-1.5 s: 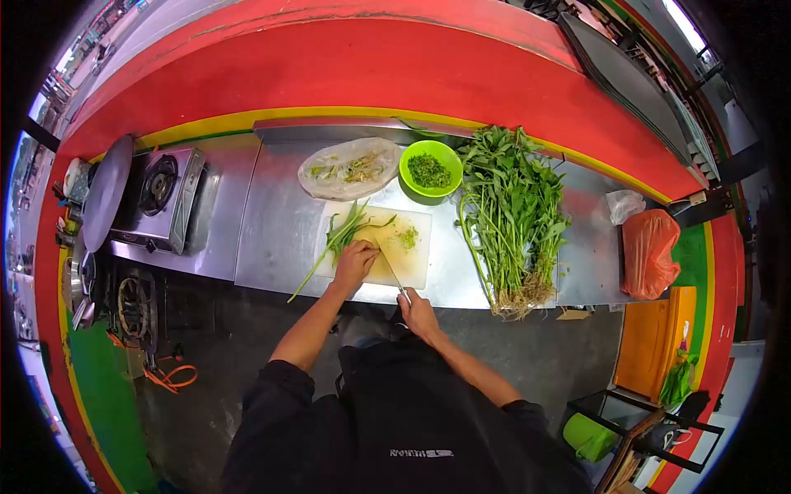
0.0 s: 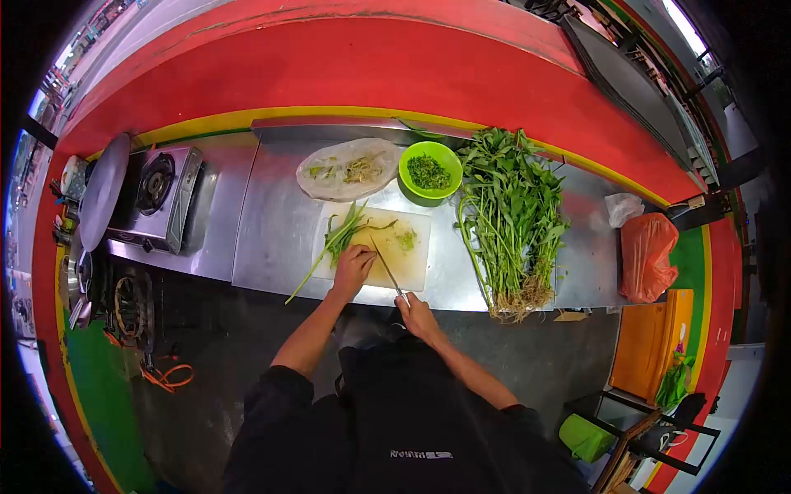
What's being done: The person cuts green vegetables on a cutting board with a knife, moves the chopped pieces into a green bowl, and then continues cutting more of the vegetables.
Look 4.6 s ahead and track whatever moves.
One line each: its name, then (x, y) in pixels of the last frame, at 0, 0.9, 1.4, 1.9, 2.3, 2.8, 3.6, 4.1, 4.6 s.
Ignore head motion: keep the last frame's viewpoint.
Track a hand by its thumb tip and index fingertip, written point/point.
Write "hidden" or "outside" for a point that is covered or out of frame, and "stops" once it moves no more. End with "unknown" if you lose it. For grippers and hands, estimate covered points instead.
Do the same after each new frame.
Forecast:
right hand: (397, 295)/(404, 298) (398, 289)/(405, 297) (404, 298)/(411, 302) (402, 297)/(409, 302) (403, 298)/(409, 304) (403, 297)/(413, 302) (410, 297)/(422, 303) (407, 288)/(420, 297) (403, 288)/(414, 293)

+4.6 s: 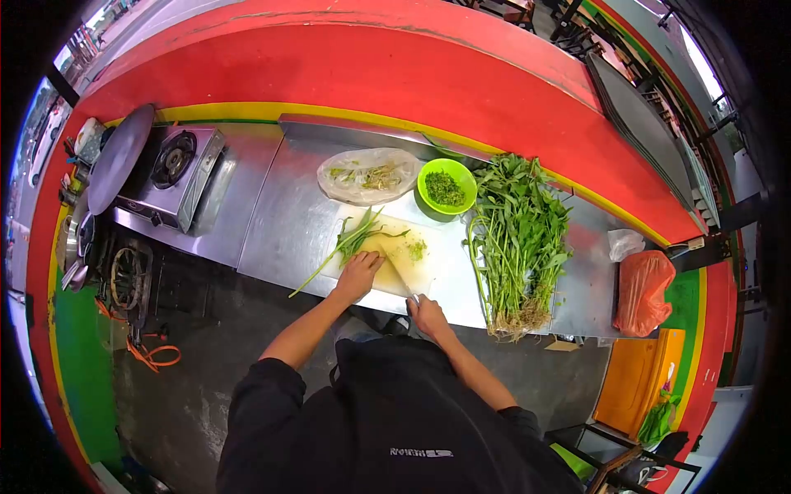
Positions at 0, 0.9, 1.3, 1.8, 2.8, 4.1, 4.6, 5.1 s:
kitchen knife: (399, 277) (419, 272) (428, 276) (428, 285) (429, 288) (424, 277) (420, 264) (408, 280)
left hand: (374, 269)/(382, 257) (402, 272)/(410, 249) (411, 273)/(419, 250) (416, 274)/(427, 249) (395, 262)/(413, 240) (361, 258)/(354, 254) (350, 263)/(344, 258) (360, 241)/(354, 233)
right hand: (408, 296)/(417, 302) (425, 295)/(424, 312) (433, 298)/(430, 315) (434, 297)/(431, 304) (438, 313)/(446, 315) (435, 305)/(435, 314) (425, 292)/(421, 306) (408, 309)/(402, 317)

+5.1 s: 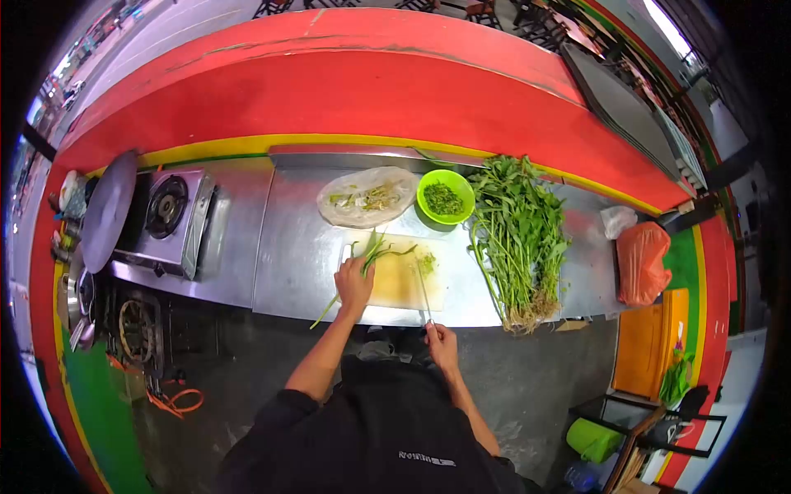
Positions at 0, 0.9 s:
kitchen knife: (424, 294) (435, 307)
long green onion stalk: (350, 279) (353, 303)
left hand: (372, 264)/(365, 258) (393, 275)/(399, 269)
right hand: (429, 322)/(423, 330) (440, 335)/(445, 326)

